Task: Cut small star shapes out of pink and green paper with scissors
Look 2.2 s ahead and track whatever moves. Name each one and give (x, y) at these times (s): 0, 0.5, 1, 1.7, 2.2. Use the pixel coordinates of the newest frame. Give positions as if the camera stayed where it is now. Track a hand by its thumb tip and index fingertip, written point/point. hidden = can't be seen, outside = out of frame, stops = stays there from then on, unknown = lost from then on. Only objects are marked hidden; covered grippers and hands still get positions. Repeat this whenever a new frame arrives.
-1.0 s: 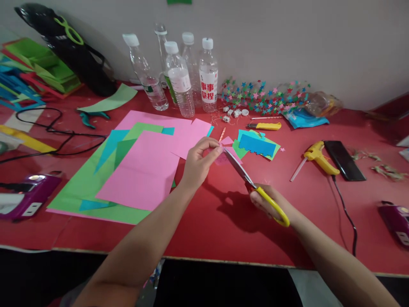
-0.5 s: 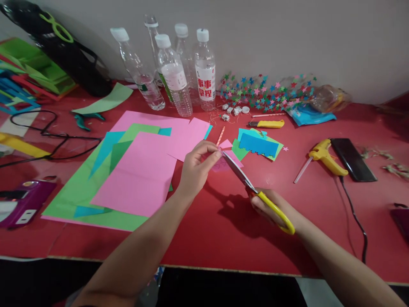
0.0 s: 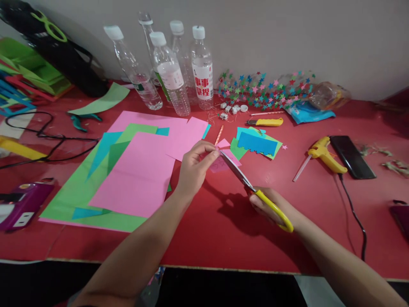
yellow-handled scissors: (255, 191) (257, 192) (254, 193) (255, 191) (281, 166)
small pink paper with drawn stars: (224, 156) (232, 160) (232, 160) (233, 163) (257, 184)
left hand: (218, 152)/(219, 155) (221, 155)/(221, 164) (221, 154)/(221, 165) (222, 156)/(223, 165) (252, 172)/(251, 179)
right hand: (248, 199)/(260, 207) (253, 198)/(262, 210) (249, 198)/(257, 212) (247, 197)/(260, 209) (261, 175)/(271, 181)

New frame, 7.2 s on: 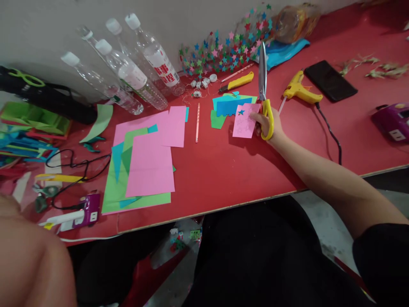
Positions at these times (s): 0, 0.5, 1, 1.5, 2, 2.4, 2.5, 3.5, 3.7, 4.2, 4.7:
yellow-handled scissors: (265, 101) (265, 100) (262, 104) (253, 111) (252, 113) (254, 112) (251, 113) (250, 125) (246, 129) stops
small pink paper with drawn stars: (245, 121) (245, 121) (242, 124) (233, 134) (228, 135) (222, 127) (220, 126) (187, 105) (191, 107) (194, 111) (194, 111)
right hand: (248, 113)/(255, 116) (249, 113)/(254, 115) (246, 115)/(253, 117) (241, 122)/(248, 125) (241, 124)/(248, 126) (237, 124)/(243, 128) (236, 127)/(244, 129) (241, 133)/(252, 138) (239, 139)/(250, 142) (237, 135)/(248, 144) (236, 134)/(249, 145)

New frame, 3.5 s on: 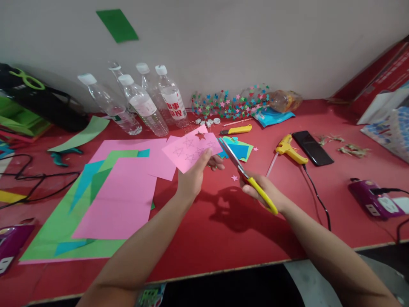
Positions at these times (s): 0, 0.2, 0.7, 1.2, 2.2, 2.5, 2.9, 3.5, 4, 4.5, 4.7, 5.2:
small pink paper with drawn stars: (191, 148) (195, 152) (197, 155) (196, 155) (208, 145) (206, 156) (203, 163) (215, 164) (211, 166) (219, 165) (218, 165) (213, 165)
left hand: (211, 149)/(217, 159) (216, 151)/(223, 167) (215, 152)/(223, 170) (215, 153)/(223, 170) (192, 140)/(194, 135) (202, 156)/(198, 146) (207, 158)/(203, 157) (218, 153)/(216, 151) (212, 153)/(206, 157) (217, 154)/(216, 156) (216, 154)/(215, 157) (215, 153)/(209, 157)
right hand: (239, 187)/(248, 190) (237, 193)/(245, 194) (235, 188)/(243, 196) (234, 187)/(244, 198) (243, 177)/(252, 188) (243, 184)/(251, 192) (244, 188)/(249, 199) (242, 182)/(246, 196) (241, 185)/(246, 198) (237, 182)/(241, 198) (237, 182)/(243, 198) (237, 182)/(249, 196)

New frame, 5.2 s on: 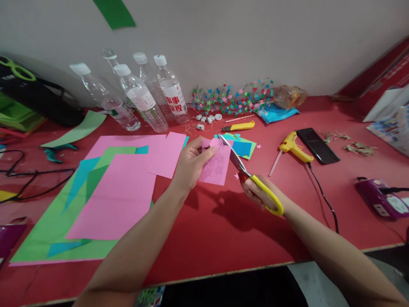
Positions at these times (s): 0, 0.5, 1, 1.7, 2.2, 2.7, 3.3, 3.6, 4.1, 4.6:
yellow-handled scissors: (251, 177) (251, 179) (250, 179) (251, 180) (251, 177) (255, 171) (255, 169) (251, 175) (247, 181) (246, 181)
small pink paper with drawn stars: (216, 162) (217, 163) (217, 163) (219, 163) (213, 158) (226, 144) (217, 136) (204, 132) (193, 138) (196, 133)
left hand: (218, 149)/(211, 153) (216, 148)/(210, 153) (215, 149)/(210, 155) (217, 150)/(208, 160) (216, 145)/(214, 145) (225, 152)/(222, 139) (220, 151)/(216, 146) (211, 143)/(205, 143) (214, 145)/(215, 153) (214, 145)/(214, 157)
right hand: (241, 180)/(253, 195) (245, 184)/(251, 198) (245, 183)/(250, 198) (243, 182)/(251, 198) (242, 179)/(252, 195) (245, 170)/(252, 186) (245, 171)/(252, 184) (240, 177)/(250, 190) (237, 186)/(248, 196) (240, 187)/(248, 195)

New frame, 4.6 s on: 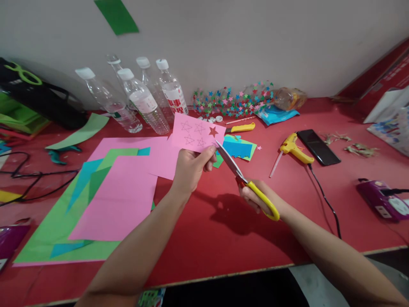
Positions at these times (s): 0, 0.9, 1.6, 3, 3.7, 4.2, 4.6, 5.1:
small pink paper with drawn stars: (197, 135) (199, 133) (199, 132) (196, 137) (195, 144) (196, 145) stops
left hand: (214, 147)/(215, 159) (214, 147)/(213, 162) (214, 147)/(212, 163) (207, 146)/(205, 153) (213, 148)/(212, 162) (212, 147)/(216, 163) stops
right hand: (240, 188)/(249, 197) (241, 188)/(250, 198) (240, 187)/(251, 199) (241, 188)/(248, 199) (246, 189)/(249, 201) (240, 187)/(244, 202) (238, 188)/(241, 204) (236, 188)/(246, 202)

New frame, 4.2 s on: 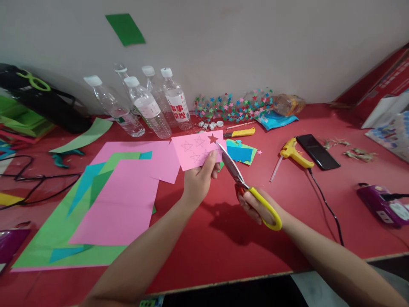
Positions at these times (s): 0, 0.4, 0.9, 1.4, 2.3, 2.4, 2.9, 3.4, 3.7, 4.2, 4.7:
small pink paper with drawn stars: (198, 149) (198, 151) (198, 151) (209, 132) (216, 127) (219, 129) (221, 129) (221, 134) stops
left hand: (214, 152)/(218, 167) (215, 154)/(219, 169) (216, 153)/(219, 169) (217, 151)/(211, 157) (213, 148)/(212, 154) (213, 149)/(211, 155) (212, 148)/(209, 155) (211, 150)/(210, 154) (211, 150)/(210, 155) stops

